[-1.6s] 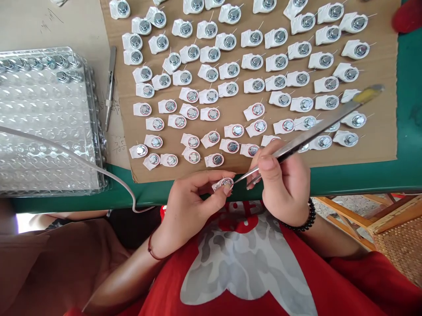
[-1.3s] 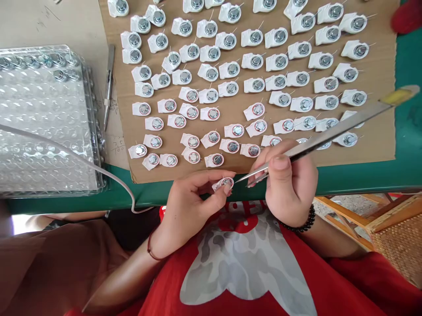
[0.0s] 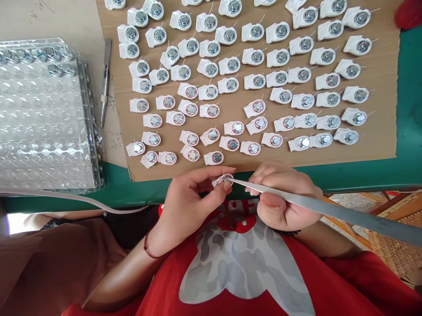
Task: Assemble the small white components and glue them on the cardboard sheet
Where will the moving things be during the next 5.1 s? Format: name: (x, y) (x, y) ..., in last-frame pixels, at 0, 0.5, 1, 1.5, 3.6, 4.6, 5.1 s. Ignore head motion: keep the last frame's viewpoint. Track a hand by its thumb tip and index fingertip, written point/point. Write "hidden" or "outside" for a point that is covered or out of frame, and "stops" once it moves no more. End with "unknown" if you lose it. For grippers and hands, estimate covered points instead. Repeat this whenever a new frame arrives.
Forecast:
small white component with metal disc: (224, 181) (223, 181) (226, 183) (225, 180) (219, 159) (221, 170) (222, 170)
long metal tweezers with yellow end: (323, 207) (321, 175) (307, 136) (324, 165) (418, 174) (331, 206) (322, 211)
left hand: (234, 184)/(234, 172) (231, 185)/(233, 173) (229, 187)/(239, 179) (231, 185)/(235, 173) (227, 172)/(220, 157) (223, 174)/(219, 167) (223, 175)/(221, 167)
right hand: (252, 200)/(258, 196) (256, 182)/(252, 185) (260, 155)/(254, 172) (303, 169)/(286, 178) unknown

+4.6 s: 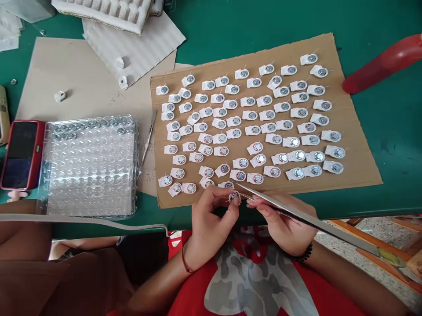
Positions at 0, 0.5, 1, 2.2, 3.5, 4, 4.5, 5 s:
small white component with metal disc: (234, 197) (235, 197) (227, 198) (224, 197) (229, 195) stops
long metal tweezers with yellow end: (323, 226) (317, 231) (297, 203) (293, 217) (294, 204) (289, 179) (288, 211) (288, 212)
left hand: (236, 200)/(233, 195) (236, 201)/(234, 195) (228, 203)/(222, 200) (227, 201)/(219, 196) (230, 200)/(225, 197) (232, 202)/(226, 196) stops
right hand: (257, 206)/(254, 202) (255, 205)/(252, 202) (246, 195)/(246, 194) (248, 206)/(246, 199) (246, 195)/(242, 194) (264, 183)/(257, 187) (254, 208)/(250, 198) (253, 208)/(248, 200)

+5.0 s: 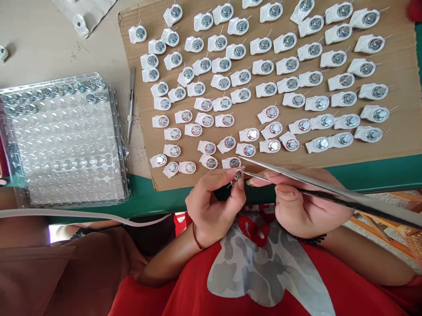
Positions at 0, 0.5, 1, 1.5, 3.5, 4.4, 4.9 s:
small white component with metal disc: (237, 176) (235, 177) (231, 179) (230, 178) (226, 176) (229, 176) (221, 168)
long metal tweezers with yellow end: (326, 191) (328, 177) (312, 155) hidden hidden hidden hidden
left hand: (239, 181)/(234, 174) (237, 183)/(228, 177) (233, 184)/(222, 178) (234, 183)/(224, 176) (228, 175)/(223, 168) (233, 177)/(226, 168) (222, 168)/(218, 158)
right hand: (269, 187)/(265, 178) (264, 176)/(260, 171) (265, 166)/(254, 167) (310, 173)/(303, 171) unknown

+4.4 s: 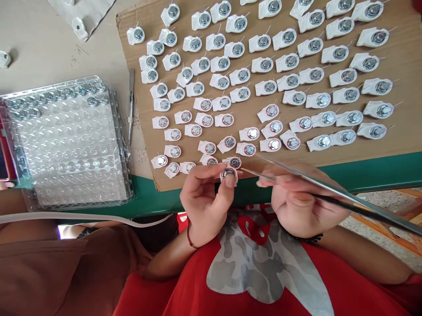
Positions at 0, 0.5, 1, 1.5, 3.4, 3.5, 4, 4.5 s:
small white component with metal disc: (229, 176) (221, 167) (225, 169) (276, 190) hidden hidden hidden hidden
left hand: (233, 176)/(226, 168) (223, 168)/(218, 157) (231, 168)/(221, 149) (285, 190)/(276, 170) unknown

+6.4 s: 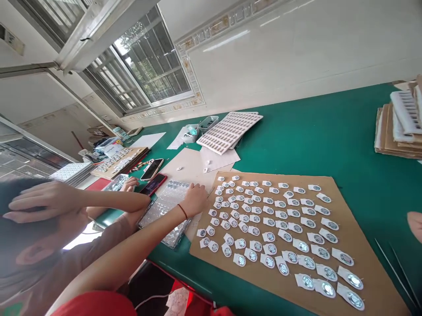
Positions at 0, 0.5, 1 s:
slim metal hand tool: hidden (208, 188) (223, 175)
left hand: (210, 199)/(208, 191) (209, 198)/(207, 191) (215, 183)/(218, 191)

